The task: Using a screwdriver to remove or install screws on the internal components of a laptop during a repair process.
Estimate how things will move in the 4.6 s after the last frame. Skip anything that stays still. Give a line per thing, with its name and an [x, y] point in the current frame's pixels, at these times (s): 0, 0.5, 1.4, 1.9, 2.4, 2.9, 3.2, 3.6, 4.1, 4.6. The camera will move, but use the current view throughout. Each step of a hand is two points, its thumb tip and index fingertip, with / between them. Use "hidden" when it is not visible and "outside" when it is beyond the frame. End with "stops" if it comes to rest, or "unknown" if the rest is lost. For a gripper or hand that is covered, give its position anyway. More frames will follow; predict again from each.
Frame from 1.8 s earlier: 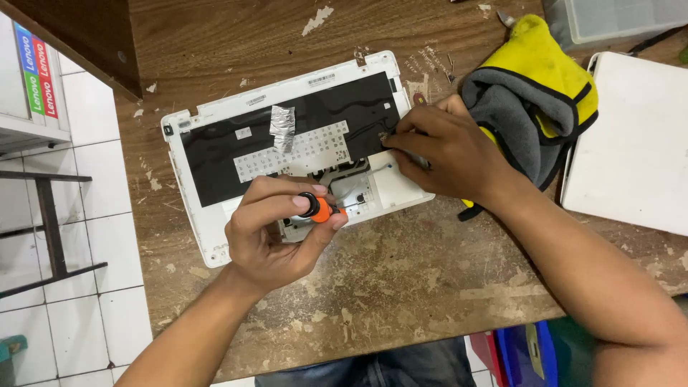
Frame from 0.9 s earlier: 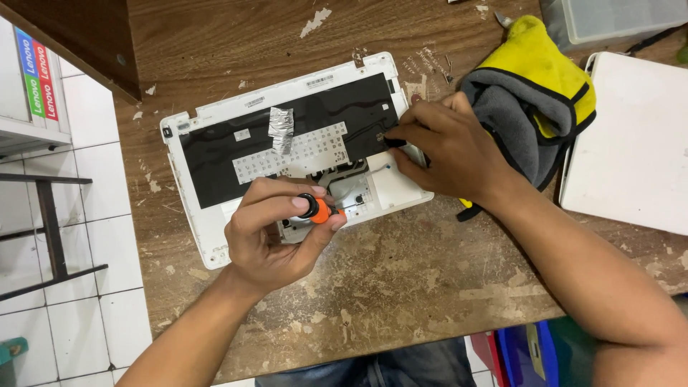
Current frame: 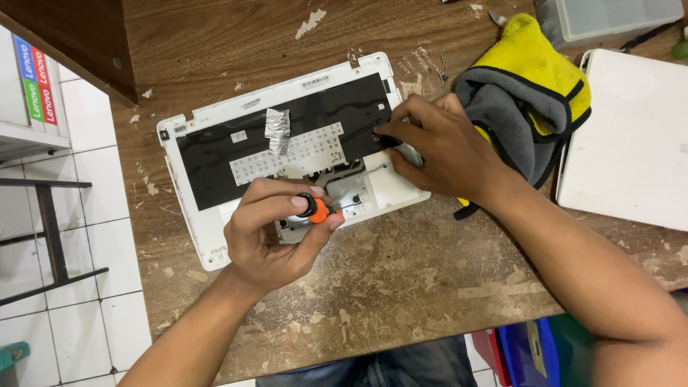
right hand: [389, 149]/[383, 133] [391, 149]/[392, 139] [390, 151]/[386, 143] [388, 150]/[390, 144] [390, 154]/[370, 146] [390, 154]/[375, 144] [388, 152]/[368, 137] [387, 153]/[386, 135] [389, 153]/[388, 142] [389, 153]/[387, 142]

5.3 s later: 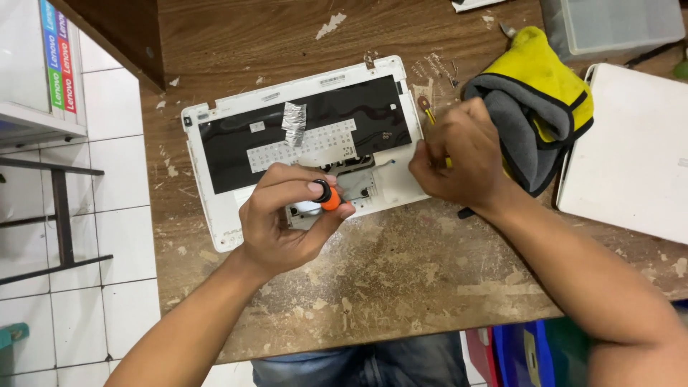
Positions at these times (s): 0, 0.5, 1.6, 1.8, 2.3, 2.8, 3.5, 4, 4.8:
orange and black screwdriver: [329, 199] [342, 195] [367, 193] [366, 196] [364, 197] [352, 195] [347, 194] [336, 192] [348, 203]
dark flat ribbon cable: [344, 173] hidden [323, 213] [327, 212] [312, 195] [311, 202] [311, 202] [311, 202] hidden
left hand: [346, 203]/[318, 188] [359, 210]/[334, 167] [325, 230]/[323, 211] [322, 216]/[319, 214] [304, 185]/[305, 181] [280, 171]/[277, 184] outside outside [340, 224]/[350, 203]
right hand: [423, 140]/[443, 162] [347, 205]/[352, 197] [346, 204]/[347, 196] [346, 208]/[350, 195] [338, 208]/[347, 194] [331, 213]/[336, 197] [327, 203]/[327, 193] [319, 211]/[331, 206] [330, 211]/[319, 196]

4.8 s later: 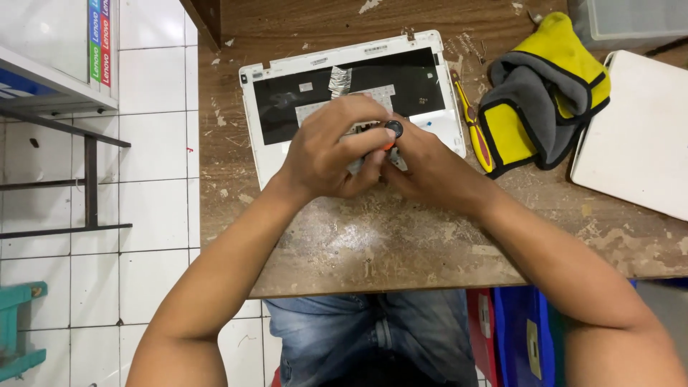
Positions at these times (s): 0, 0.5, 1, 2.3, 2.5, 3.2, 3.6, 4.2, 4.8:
orange and black screwdriver: [389, 140] [393, 137] [383, 131] [380, 142] [373, 154] [385, 146] [371, 143] [386, 139] [384, 133]
left hand: [384, 152]/[394, 134] [398, 146]/[400, 136] [383, 134]/[392, 120] [381, 141]/[390, 137] [393, 153]/[392, 152] [384, 145]/[384, 142] [394, 149]/[375, 138] [394, 147]/[399, 133] [385, 143]/[398, 126]
right hand: [369, 153]/[363, 135] [372, 154]/[384, 147] [372, 147]/[364, 137] [370, 154]/[379, 143] [368, 155]/[375, 144] [363, 163]/[363, 151] [366, 149]/[361, 161] [379, 157]/[379, 130] [376, 150]/[370, 139]

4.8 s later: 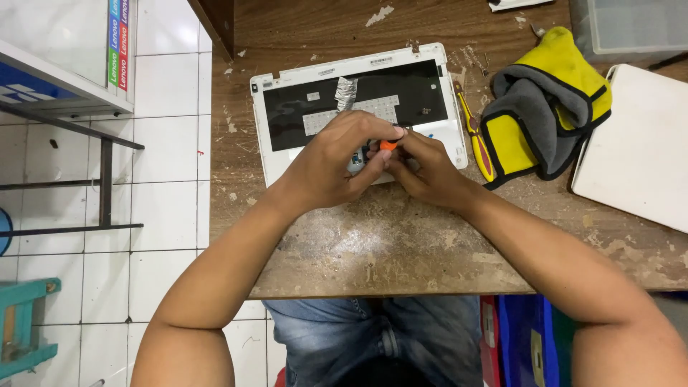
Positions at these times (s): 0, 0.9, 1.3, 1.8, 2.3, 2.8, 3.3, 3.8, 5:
orange and black screwdriver: [387, 145] [393, 151] [384, 149] [389, 155] [391, 154] [397, 151] [399, 156] [390, 150] [380, 150]
left hand: [388, 154]/[400, 138] [395, 157]/[410, 135] [387, 160]/[391, 137] [401, 163]/[403, 150] [395, 160]/[405, 140] [391, 158]/[408, 145] [392, 160]/[407, 149] [394, 158]/[402, 136] [399, 163]/[390, 137]
right hand: [379, 161]/[374, 150] [383, 164]/[387, 155] [383, 167]/[382, 150] [384, 171]/[381, 151] [385, 172]/[384, 151] [383, 167]/[390, 153] [384, 165]/[388, 156] [384, 161]/[376, 155] [375, 162]/[384, 160]

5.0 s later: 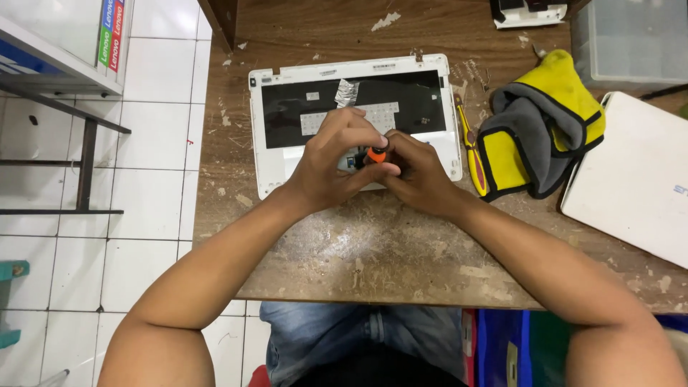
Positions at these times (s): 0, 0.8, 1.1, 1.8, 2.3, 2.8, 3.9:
orange and black screwdriver: [376, 155] [380, 150] [375, 149] [382, 151] [379, 152] [394, 153] [380, 139]
left hand: [395, 169]/[388, 143] [388, 159]/[389, 141] [394, 168]/[387, 141] [382, 158]/[397, 139] [394, 168]/[392, 143] [400, 160]/[416, 145] [404, 154]/[385, 130]
right hand: [370, 166]/[379, 164] [373, 169]/[370, 173] [379, 167]/[371, 160] [375, 164]/[369, 158] [376, 169]/[362, 150] [379, 171]/[374, 152] [374, 169]/[378, 152]

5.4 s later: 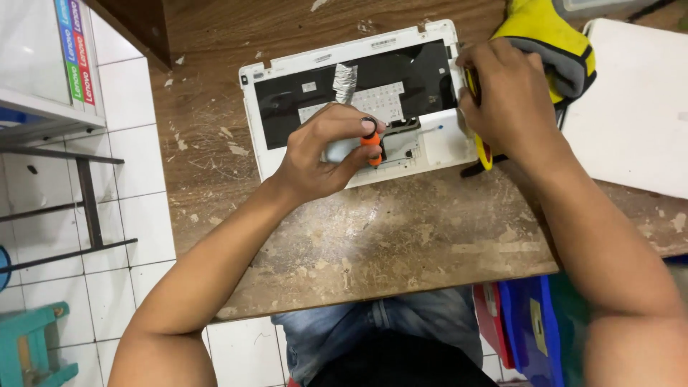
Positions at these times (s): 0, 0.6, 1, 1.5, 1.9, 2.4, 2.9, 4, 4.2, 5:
orange and black screwdriver: [371, 141] [384, 145] [396, 151] [396, 159] [384, 159] [388, 155] [392, 157] [398, 156] [397, 156] [394, 146]
left hand: [375, 149]/[368, 130] [398, 165]/[383, 136] [387, 179]/[411, 136] [385, 173]/[416, 148] [404, 173]/[398, 149] [387, 167]/[398, 147] [396, 165]/[407, 148] [398, 175]/[419, 141] [396, 174]/[417, 143] [386, 166]/[411, 129]
right hand: [471, 91]/[465, 64] [426, 104]/[429, 96] [388, 166]/[390, 149] [404, 164]/[393, 158] [385, 167]/[386, 160] [388, 167]/[382, 158] [398, 168]/[388, 162] [385, 174]/[379, 147] [390, 174]/[378, 158] [387, 171]/[377, 148]

